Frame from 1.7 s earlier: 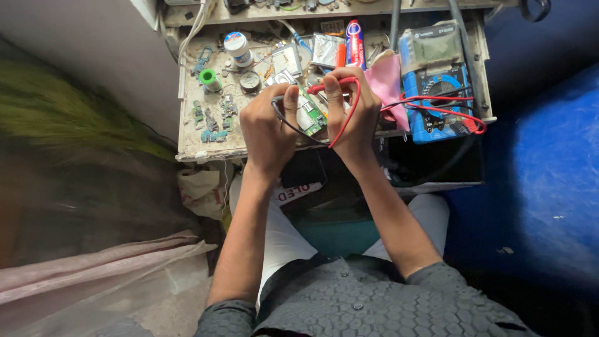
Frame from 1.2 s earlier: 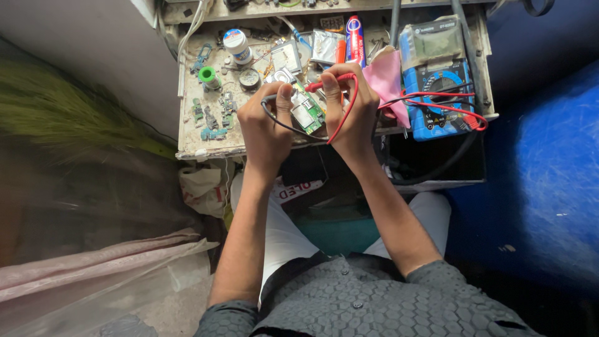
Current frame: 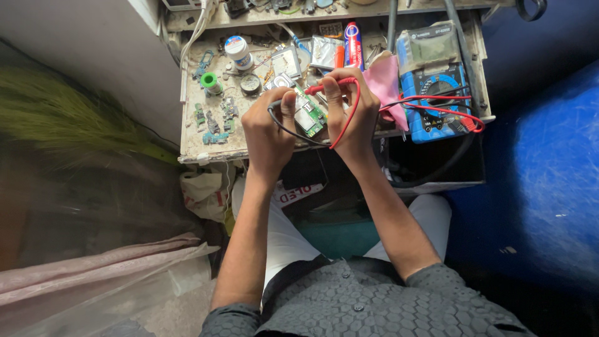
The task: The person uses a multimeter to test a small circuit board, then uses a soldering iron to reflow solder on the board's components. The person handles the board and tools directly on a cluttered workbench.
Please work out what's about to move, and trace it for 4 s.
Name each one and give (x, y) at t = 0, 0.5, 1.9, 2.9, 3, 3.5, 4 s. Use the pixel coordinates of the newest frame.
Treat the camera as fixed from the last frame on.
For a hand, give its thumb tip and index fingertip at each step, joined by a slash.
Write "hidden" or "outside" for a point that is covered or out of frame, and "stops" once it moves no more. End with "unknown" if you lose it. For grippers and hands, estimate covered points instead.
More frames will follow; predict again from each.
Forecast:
red multimeter probe: (328, 86) (326, 87) (311, 81) (314, 86) (314, 85) (311, 82) (309, 87)
black multimeter probe: (280, 101) (284, 104) (263, 104) (271, 106) stops
left hand: (291, 93)/(289, 94) (295, 94)/(292, 96) (265, 92)/(270, 97) (277, 94)/(279, 100) (277, 94)/(279, 100) (276, 90)/(278, 97) (276, 93)/(280, 102)
right hand: (325, 76)/(329, 81) (323, 78)/(328, 82) (307, 75)/(308, 73) (313, 79)/(313, 78) (312, 79)/(313, 78) (310, 76)/(312, 75) (309, 81)/(310, 80)

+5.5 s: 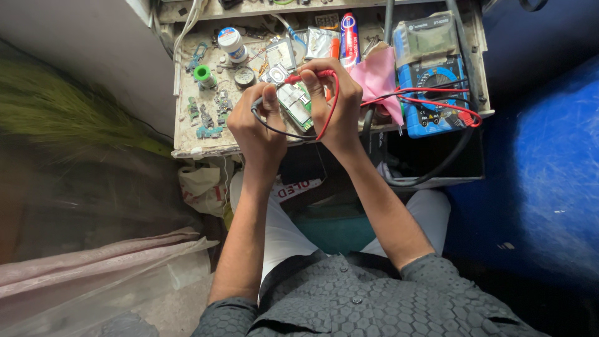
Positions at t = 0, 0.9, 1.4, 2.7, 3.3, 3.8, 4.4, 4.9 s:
red multimeter probe: (305, 77) (305, 75) (304, 76) (326, 77) (323, 77) (320, 77) (340, 89) (341, 91)
black multimeter probe: (264, 97) (268, 89) (266, 87) (277, 95) (279, 94) (279, 93) (286, 105) (291, 103)
left hand: (270, 85)/(271, 92) (270, 77)/(273, 79) (270, 75)/(271, 77) (289, 84)/(288, 86) (291, 84)/(290, 87) (290, 84)/(290, 87) (301, 97)/(298, 93) (307, 95)/(302, 98)
right hand: (302, 70)/(305, 70) (301, 70)/(302, 68) (302, 70)/(303, 69) (328, 62)/(328, 69) (325, 63)/(325, 71) (321, 63)/(321, 71) (347, 80)/(343, 80) (342, 81)/(340, 82)

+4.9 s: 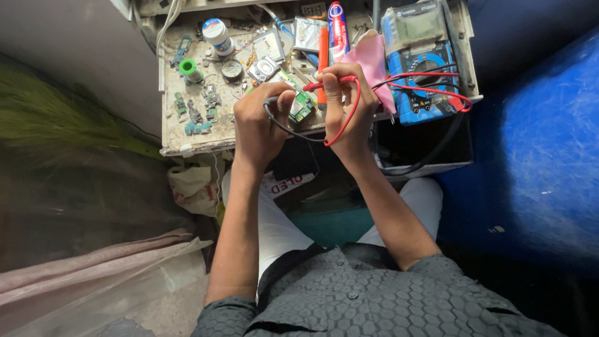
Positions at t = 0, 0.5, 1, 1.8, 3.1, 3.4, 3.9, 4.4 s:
red multimeter probe: (327, 83) (331, 85) (330, 92) (323, 100) (324, 98) (326, 102) (425, 183) (421, 148)
black multimeter probe: (277, 98) (272, 103) (272, 109) (270, 114) (272, 111) (275, 113) (382, 206) (416, 181)
left hand: (293, 89)/(288, 92) (289, 93)/(288, 97) (288, 102)/(287, 111) (287, 106)/(287, 115) (288, 101)/(288, 113) (290, 104)/(290, 114) (377, 217)/(390, 203) (413, 192)/(412, 184)
right hand: (328, 73)/(326, 75) (336, 73)/(334, 71) (333, 79)/(330, 75) (325, 89)/(322, 81) (329, 87)/(326, 82) (336, 88)/(331, 83) (419, 210)/(413, 200) (436, 168)/(431, 157)

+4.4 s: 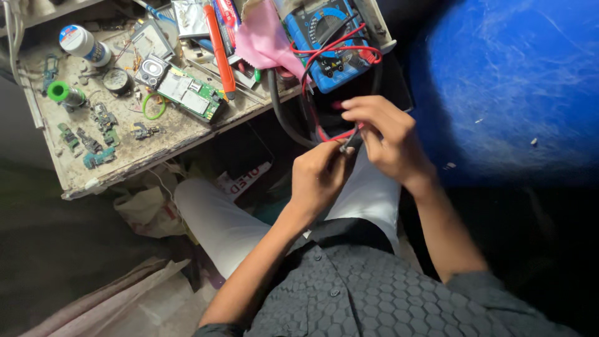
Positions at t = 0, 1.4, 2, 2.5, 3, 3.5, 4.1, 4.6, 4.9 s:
red multimeter probe: (345, 106) hidden (273, 145) (273, 145) (273, 145) hidden hidden hidden hidden
green phone mainboard with speaker: (183, 90) (183, 90) (183, 90) (183, 90) (183, 90) (183, 90) (172, 77) (156, 27) (137, 29)
left hand: (349, 154)/(345, 146) (225, 195)/(255, 166) (307, 250)/(330, 232) (296, 259)/(321, 265) (345, 256)/(362, 247) (287, 228)/(311, 216) (264, 204)/(286, 195) (266, 202)/(286, 192) (265, 200)/(282, 190)
right hand: (363, 123)/(353, 114) (280, 190)/(268, 174) (289, 227)/(287, 230) (276, 237)/(292, 238) (262, 253)/(271, 252) (185, 133)/(186, 88) (166, 113)/(148, 64) (152, 52)/(123, 8) (121, 65)/(85, 29)

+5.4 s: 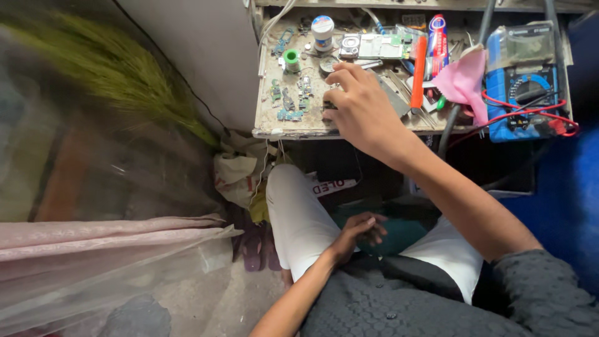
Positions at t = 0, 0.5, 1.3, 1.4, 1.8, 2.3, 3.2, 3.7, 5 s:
small narrow circuit board: (328, 112) (388, 94) (382, 101) stops
left hand: (371, 220)/(383, 221) (371, 220)/(384, 220) (365, 215)/(379, 218) (367, 213)/(380, 217) (375, 215)/(382, 214) (357, 218)/(357, 214) outside outside (413, 167)/(421, 140)
right hand: (326, 116)/(329, 102) (383, 104)/(388, 83) (457, 165)/(474, 150) (460, 155)/(478, 139) (446, 129)/(460, 106) (423, 102)/(437, 84) (528, 191)/(546, 186) (520, 194)/(538, 188) (430, 148)/(441, 131)

